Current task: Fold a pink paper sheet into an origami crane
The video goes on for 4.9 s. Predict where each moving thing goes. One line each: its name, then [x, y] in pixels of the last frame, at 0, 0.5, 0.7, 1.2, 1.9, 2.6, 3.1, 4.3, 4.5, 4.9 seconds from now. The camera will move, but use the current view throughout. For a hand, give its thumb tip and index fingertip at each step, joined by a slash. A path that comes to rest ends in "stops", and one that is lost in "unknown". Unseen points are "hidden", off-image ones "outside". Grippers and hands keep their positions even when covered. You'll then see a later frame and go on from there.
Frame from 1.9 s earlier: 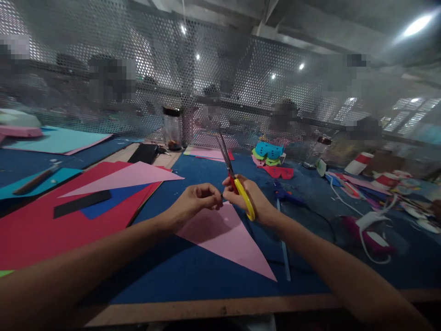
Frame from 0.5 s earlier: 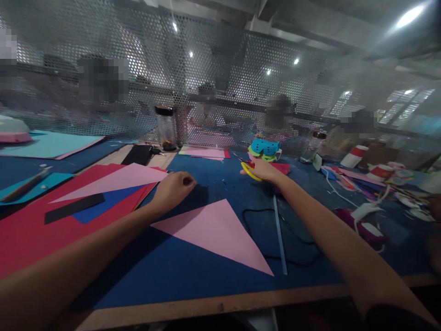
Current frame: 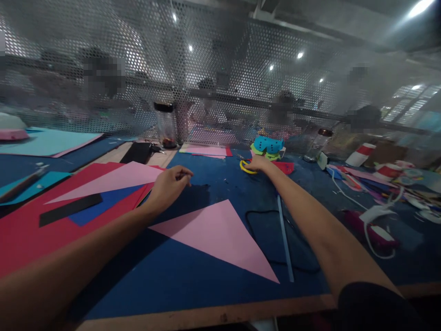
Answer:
pink triangular paper sheet: [219, 234] [219, 234] [219, 234] [219, 234] [220, 235] [218, 233] [218, 233] [205, 228] stops
blue corded hot glue gun: [283, 189] [283, 189] [283, 189] [283, 189] [283, 189] [283, 189] [283, 189] [285, 190] [285, 191] [293, 188]
stack of red and other colored paper sheets: [75, 211] [75, 211] [75, 211] [75, 211] [59, 215] [57, 217] [57, 217] [76, 219] stops
left hand: [189, 177]/[192, 176] [181, 173]/[186, 169] [179, 172]/[184, 168] [175, 166]/[177, 166] [154, 180]/[150, 176] [156, 179]/[146, 179] [158, 175]/[156, 164] [189, 225]/[202, 208] [188, 223]/[201, 205] [187, 219]/[198, 204]
right hand: [242, 168]/[251, 165] [245, 167]/[252, 165] [242, 167]/[245, 168] [242, 184]/[241, 187] [235, 222]/[234, 224] [229, 256]/[223, 230] [230, 255]/[222, 229] [292, 196]/[296, 192] [295, 196]/[297, 192] [302, 196]/[306, 192]

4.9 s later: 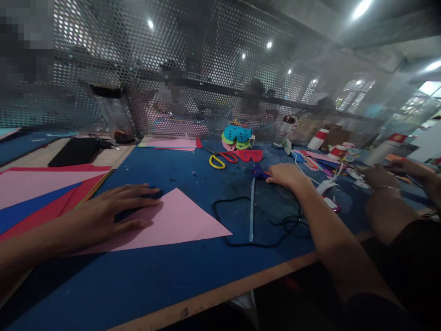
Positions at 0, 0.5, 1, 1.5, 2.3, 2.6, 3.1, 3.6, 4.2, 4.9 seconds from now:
pink triangular paper sheet: [165, 223] [164, 216] [166, 215] [162, 213] [165, 210] [165, 212] [163, 209] stops
left hand: [147, 220]/[161, 201] [148, 215]/[160, 198] [148, 214]/[160, 199] [145, 208]/[158, 197] [149, 228]/[149, 233] [148, 232]/[144, 234] [151, 228]/[149, 229] [154, 223]/[147, 227] [159, 220]/[145, 227] [166, 221]/[156, 225]
right hand: [269, 180]/[273, 176] [219, 205]/[217, 199] [222, 208]/[227, 209] [195, 231]/[191, 218] [193, 220]/[192, 221] [191, 224]/[195, 222] [190, 222]/[193, 220] [191, 219]/[195, 218] stops

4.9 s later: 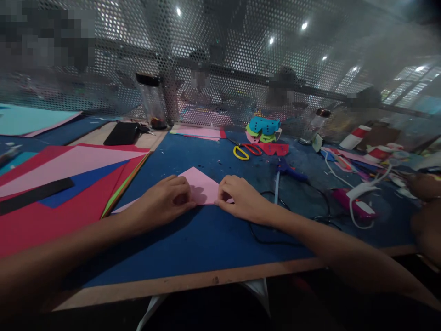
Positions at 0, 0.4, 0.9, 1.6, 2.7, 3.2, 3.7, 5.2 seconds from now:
left hand: [196, 202]/[188, 204] [197, 201]/[187, 204] [199, 201]/[187, 203] [199, 201]/[186, 203] [193, 197]/[183, 199] [193, 197]/[182, 199] [193, 196]/[183, 197] [204, 194]/[199, 198]
right hand: [217, 201]/[221, 202] [221, 201]/[225, 201] [229, 200]/[233, 202] [237, 200]/[239, 201] [236, 197]/[240, 199] [240, 198]/[241, 199] [240, 198]/[242, 198] [222, 197]/[226, 197]

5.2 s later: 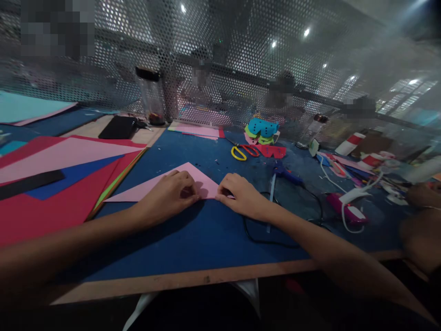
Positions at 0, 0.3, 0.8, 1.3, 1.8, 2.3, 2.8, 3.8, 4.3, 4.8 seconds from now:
left hand: [200, 193]/[193, 197] [200, 193]/[193, 196] [200, 193]/[192, 196] [201, 196]/[213, 198] [199, 197]/[212, 199] [199, 198]/[213, 200] [199, 198]/[214, 200] [200, 196]/[210, 198] [188, 193]/[190, 196] [189, 193]/[192, 197]
right hand: [217, 197]/[222, 197] [217, 196]/[222, 197] [218, 195]/[222, 196] [218, 196]/[222, 197] [217, 196]/[221, 196] [223, 194]/[226, 196] [229, 194]/[233, 197] [218, 194]/[217, 193] [213, 193]/[216, 192] [208, 193]/[211, 191]

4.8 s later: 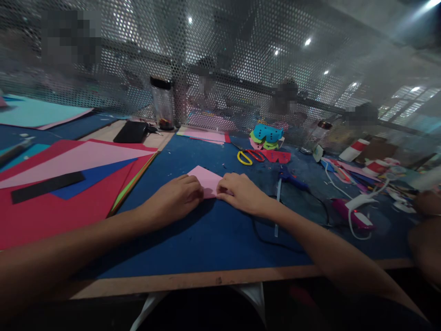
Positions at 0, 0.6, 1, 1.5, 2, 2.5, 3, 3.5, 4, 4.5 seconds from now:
left hand: [200, 196]/[202, 199] [193, 195]/[194, 197] [191, 195]/[192, 196] [187, 195]/[185, 196] [175, 199]/[171, 199] [168, 200]/[164, 202] [168, 197]/[164, 200] [170, 198]/[164, 200] [174, 194]/[177, 199] [175, 196]/[181, 202]

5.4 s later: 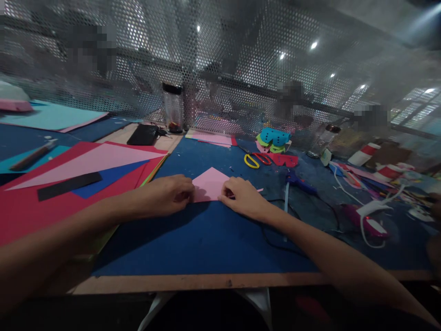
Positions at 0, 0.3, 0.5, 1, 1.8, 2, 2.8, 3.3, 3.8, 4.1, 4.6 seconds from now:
left hand: [185, 197]/[189, 203] [185, 198]/[189, 204] [185, 199]/[192, 204] [187, 197]/[206, 200] [186, 197]/[208, 200] [186, 197]/[210, 199] [189, 199]/[211, 199] [193, 201]/[212, 200] [191, 201]/[213, 200] [188, 199]/[213, 200] [186, 197]/[211, 199]

